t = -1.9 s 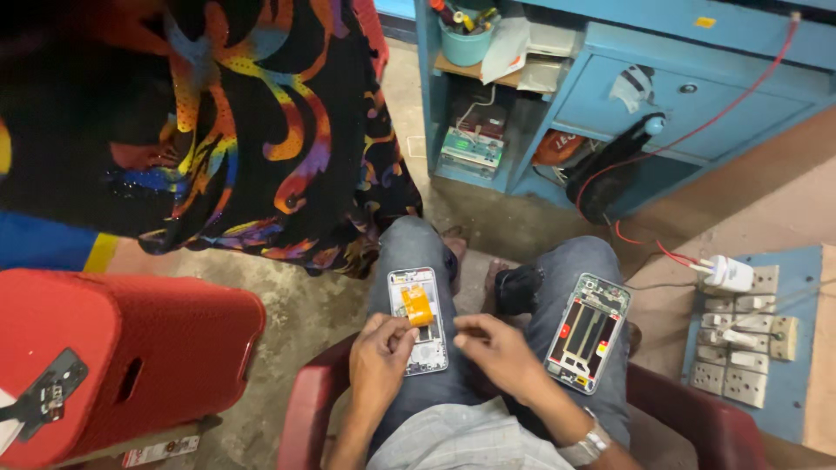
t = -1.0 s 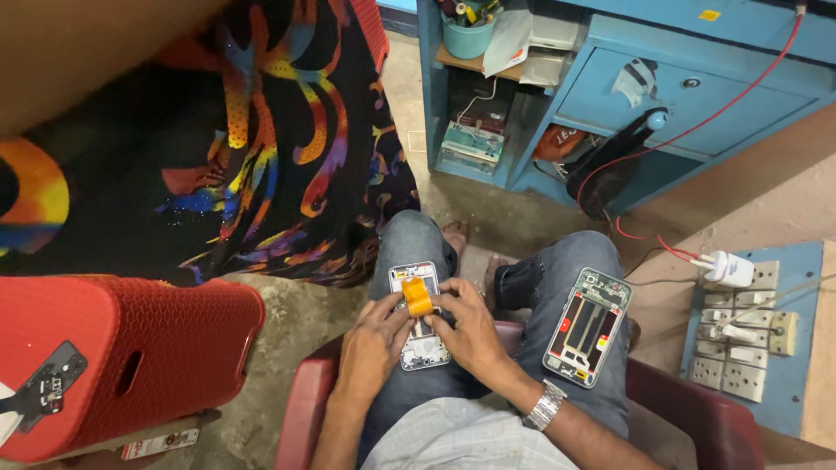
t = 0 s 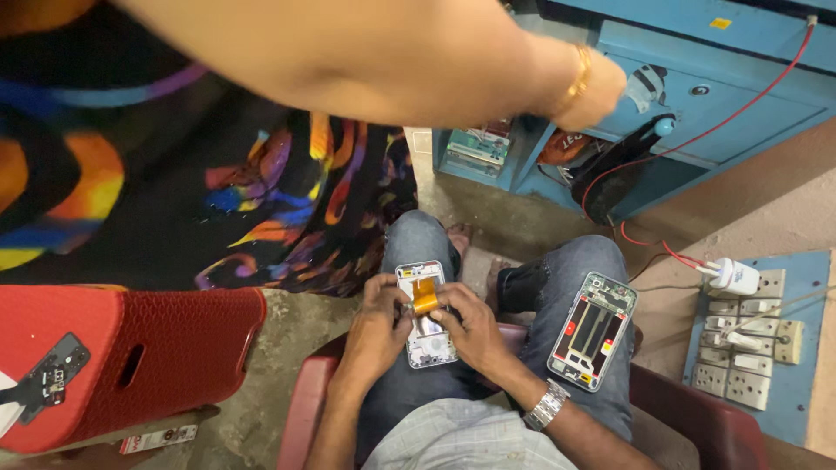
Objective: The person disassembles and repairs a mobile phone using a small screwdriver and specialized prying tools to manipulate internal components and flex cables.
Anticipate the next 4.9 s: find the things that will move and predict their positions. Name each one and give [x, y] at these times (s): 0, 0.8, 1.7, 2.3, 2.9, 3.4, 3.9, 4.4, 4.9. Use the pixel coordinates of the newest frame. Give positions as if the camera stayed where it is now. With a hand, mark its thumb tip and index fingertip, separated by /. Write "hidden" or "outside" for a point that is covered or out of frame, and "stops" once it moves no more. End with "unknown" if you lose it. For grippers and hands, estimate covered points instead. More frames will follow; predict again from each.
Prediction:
orange flex cable: [425, 296] [450, 296] [564, 323] [526, 293] [589, 360] [609, 374] [610, 366] [610, 373] [603, 360]
left hand: [409, 314]/[403, 300] [405, 305]/[406, 277] [410, 319]/[403, 303] [529, 344]/[543, 316] [581, 369]/[580, 323] [591, 372]/[606, 360] [589, 347]/[590, 341] [609, 356]/[618, 343] [588, 284]/[579, 262]
right hand: [433, 312]/[434, 303] [457, 306]/[445, 297] [588, 326]/[572, 311] [585, 331]/[561, 299] [603, 349]/[573, 325] [613, 375]/[596, 354] [642, 370]/[643, 350] [611, 380]/[596, 366] [612, 368]/[600, 368]

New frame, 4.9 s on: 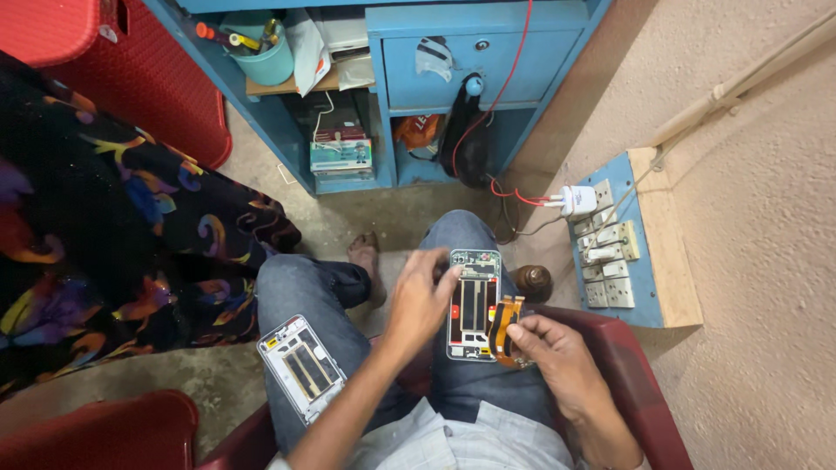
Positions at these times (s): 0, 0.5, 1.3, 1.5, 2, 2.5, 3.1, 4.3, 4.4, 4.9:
orange flex cable: [504, 329] [504, 331] [479, 312] [474, 309] [451, 301] [436, 298] [464, 305] [469, 340] [487, 372] [496, 332]
left hand: [457, 270]/[445, 252] [469, 284]/[459, 272] [459, 309]/[473, 311] [449, 300]/[466, 304] [428, 287]/[451, 285] [414, 281]/[436, 281] [442, 290]/[459, 284] [456, 310]/[475, 314] [453, 310]/[479, 304] [478, 328]/[478, 312]
right hand: [515, 332]/[507, 335] [510, 326]/[504, 321] [479, 349]/[509, 305] [484, 360]/[505, 307] [506, 348]/[506, 322] [481, 361]/[495, 323] [469, 338]/[473, 326] [479, 344]/[449, 344] [475, 349]/[455, 333] [500, 321]/[497, 316]

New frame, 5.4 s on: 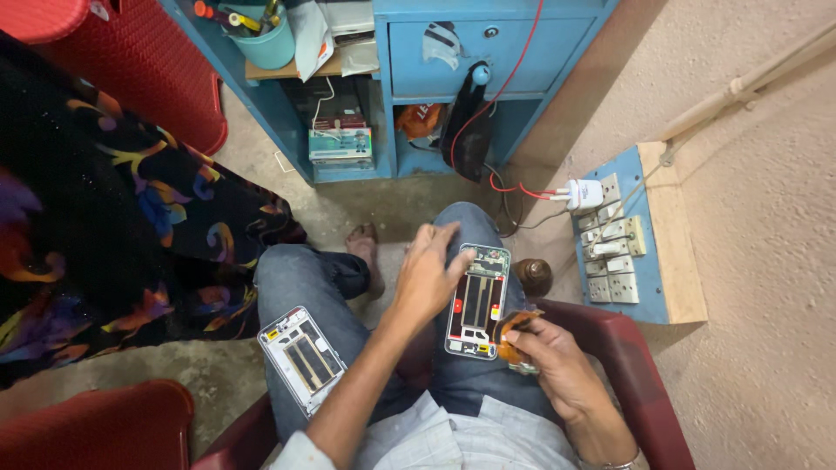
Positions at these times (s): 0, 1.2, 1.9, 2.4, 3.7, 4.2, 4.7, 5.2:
orange flex cable: [511, 337] [507, 342] [479, 346] [475, 348] [463, 356] stops
green phone chassis with circuit board: [477, 302] [465, 323] [442, 332] [440, 330] [437, 335] stops
left hand: [470, 253]/[456, 222] [441, 291]/[449, 274] [438, 323]/[443, 285] [439, 325]/[443, 288] [436, 326]/[438, 286] [442, 324]/[442, 288] [442, 324]/[442, 286] [442, 318]/[441, 302]
right hand: [511, 334]/[501, 326] [507, 339]/[498, 329] [483, 334]/[475, 337] [481, 338]/[475, 343] [472, 345]/[467, 352] [469, 348]/[464, 355] stops

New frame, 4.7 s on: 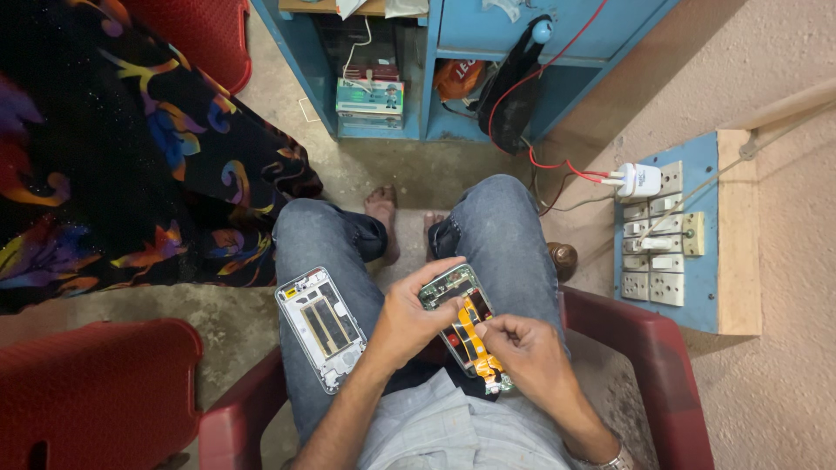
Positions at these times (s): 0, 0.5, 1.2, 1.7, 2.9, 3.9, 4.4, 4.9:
orange flex cable: [479, 343] [478, 343] [495, 308] [508, 309] [514, 302] [511, 310] [500, 301] [496, 300]
green phone chassis with circuit board: [466, 321] [465, 322] [489, 306] [502, 305] stops
left hand: [461, 302]/[465, 263] [460, 296]/[461, 279] [474, 277]/[467, 244] [469, 277]/[467, 251] [474, 287]/[463, 254] stops
right hand: [483, 330]/[475, 337] [480, 329]/[473, 334] [517, 308]/[530, 290] [544, 311]/[540, 286] [528, 311]/[531, 294] [529, 309]/[515, 293] [510, 304]/[503, 286] [502, 299]/[499, 287]

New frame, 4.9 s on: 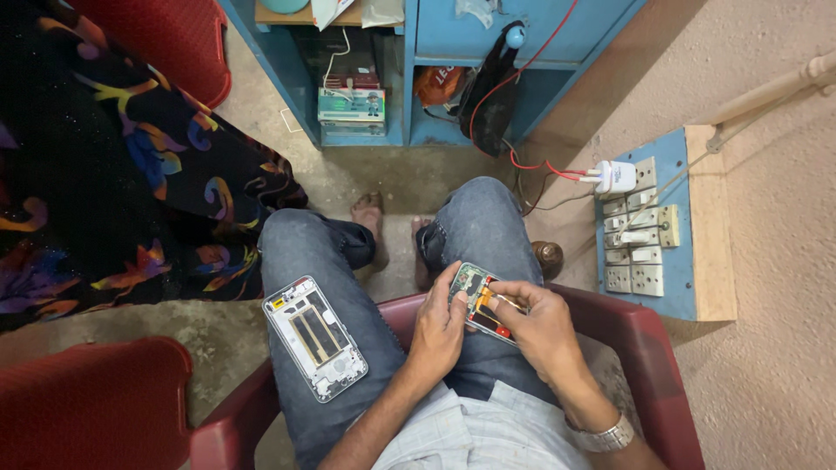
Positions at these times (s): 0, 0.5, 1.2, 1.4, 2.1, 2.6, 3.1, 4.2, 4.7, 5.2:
orange flex cable: [486, 304] [484, 304] [482, 303] [489, 302] [498, 306] stops
left hand: [460, 294]/[455, 264] [460, 293]/[457, 263] [458, 295]/[456, 267] [477, 299]/[453, 261] [481, 287]/[457, 263] [479, 288]/[454, 255] [480, 290]/[453, 254] [484, 294]/[461, 252] [492, 295]/[459, 254] [481, 284]/[462, 249]
right hand: [492, 302]/[488, 291] [490, 301]/[487, 289] [490, 300]/[490, 284] [488, 300]/[509, 284] [515, 303]/[531, 290] [524, 312]/[532, 300] [523, 312]/[538, 303] [520, 308]/[534, 302] stops

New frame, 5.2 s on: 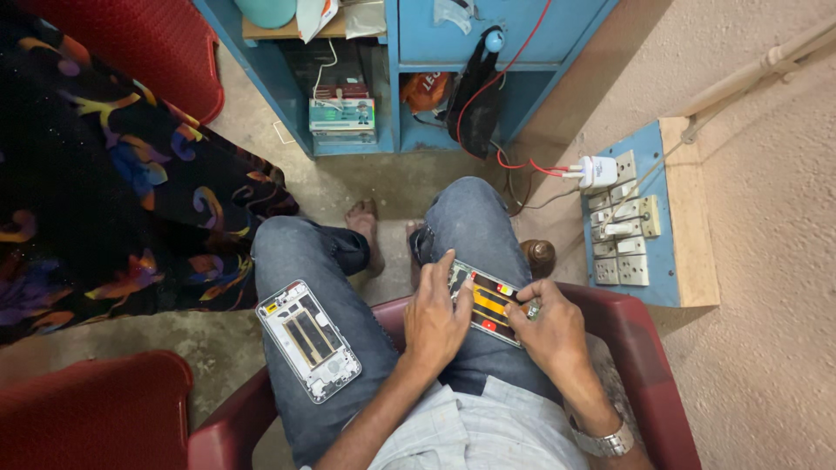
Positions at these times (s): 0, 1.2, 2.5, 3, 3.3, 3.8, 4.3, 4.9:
orange flex cable: [491, 303] [487, 306] [499, 310] [494, 313] [491, 327] stops
green phone chassis with circuit board: [491, 303] [486, 309] [495, 309] [490, 316] [489, 331] stops
left hand: [470, 281]/[450, 248] [486, 322]/[453, 246] [484, 299]/[457, 239] [480, 292]/[478, 260] [485, 304]/[489, 292] [469, 295]/[471, 293] [477, 298]/[475, 293] [482, 302]/[487, 290]
right hand: [509, 301]/[525, 292] [509, 306]/[525, 296] [533, 286]/[516, 275] [521, 302]/[504, 288] [516, 317]/[506, 309] [531, 301]/[516, 296] [493, 297]/[487, 289] [506, 293]/[499, 290]

